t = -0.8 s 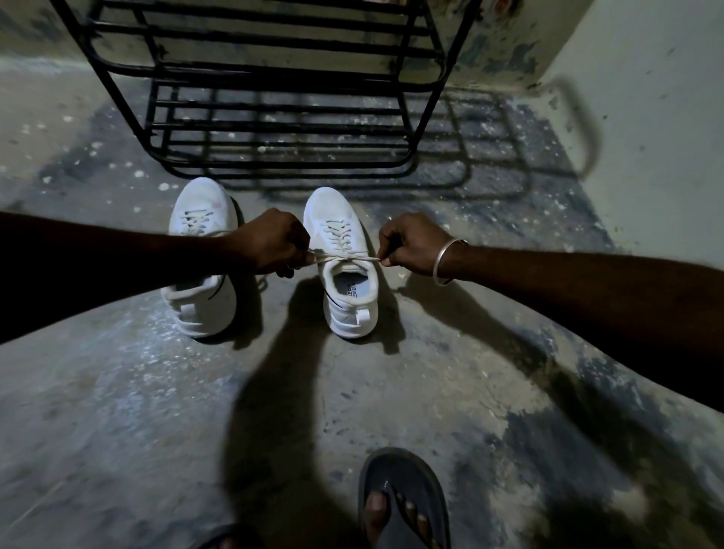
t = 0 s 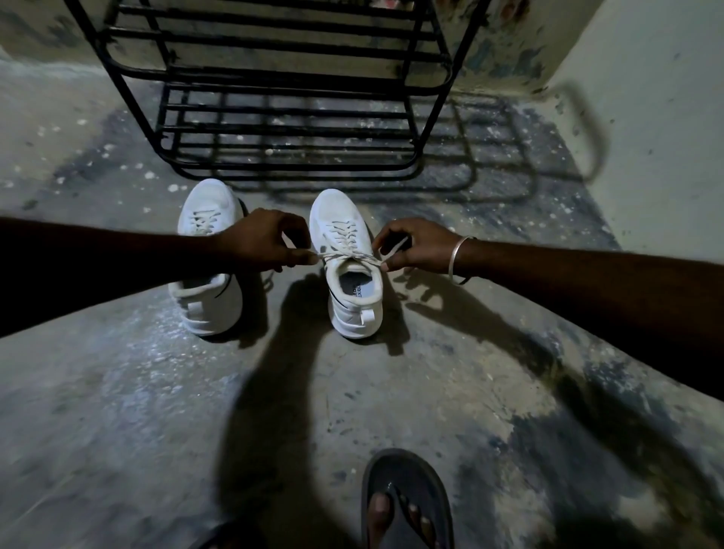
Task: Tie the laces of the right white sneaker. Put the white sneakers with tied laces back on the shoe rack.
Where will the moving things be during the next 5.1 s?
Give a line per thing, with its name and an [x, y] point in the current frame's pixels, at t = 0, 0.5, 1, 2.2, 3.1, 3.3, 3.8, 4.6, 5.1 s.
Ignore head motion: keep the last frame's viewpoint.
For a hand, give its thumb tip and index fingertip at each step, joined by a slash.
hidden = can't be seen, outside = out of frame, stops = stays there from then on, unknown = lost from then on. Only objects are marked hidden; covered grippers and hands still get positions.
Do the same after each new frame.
white sneaker: [346, 263] [345, 263] [308, 243] [275, 244] [278, 245] [282, 246] [219, 35] hidden hidden
white sneaker: [208, 258] [208, 258] [206, 258] [211, 253] [220, 252] [217, 254] [24, 61] hidden hidden
left hand: [319, 262]/[307, 252] [280, 258]/[267, 227] [238, 258]/[210, 228] [210, 277]/[202, 282] [226, 283]/[215, 275] [225, 291]/[214, 278] [17, 122]/[28, 155] unknown
right hand: [383, 267]/[379, 249] [358, 294]/[365, 292] [331, 269]/[334, 261] [284, 263]/[287, 259] [283, 268]/[289, 253] [285, 280]/[295, 260] [242, 90]/[241, 105] unknown

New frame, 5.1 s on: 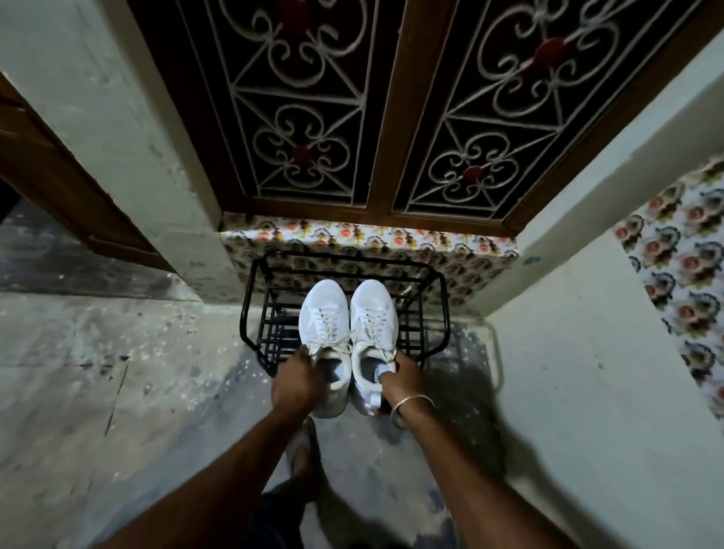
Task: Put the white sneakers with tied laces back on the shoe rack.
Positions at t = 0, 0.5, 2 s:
white sneaker: [373, 343] [359, 313] [363, 321]
white sneaker: [325, 344] [324, 311] [332, 317]
left hand: [323, 362]/[318, 361] [324, 328]/[317, 323] [332, 337]/[320, 322]
right hand: [381, 374]/[374, 354] [365, 341]/[363, 327] [359, 348]/[376, 333]

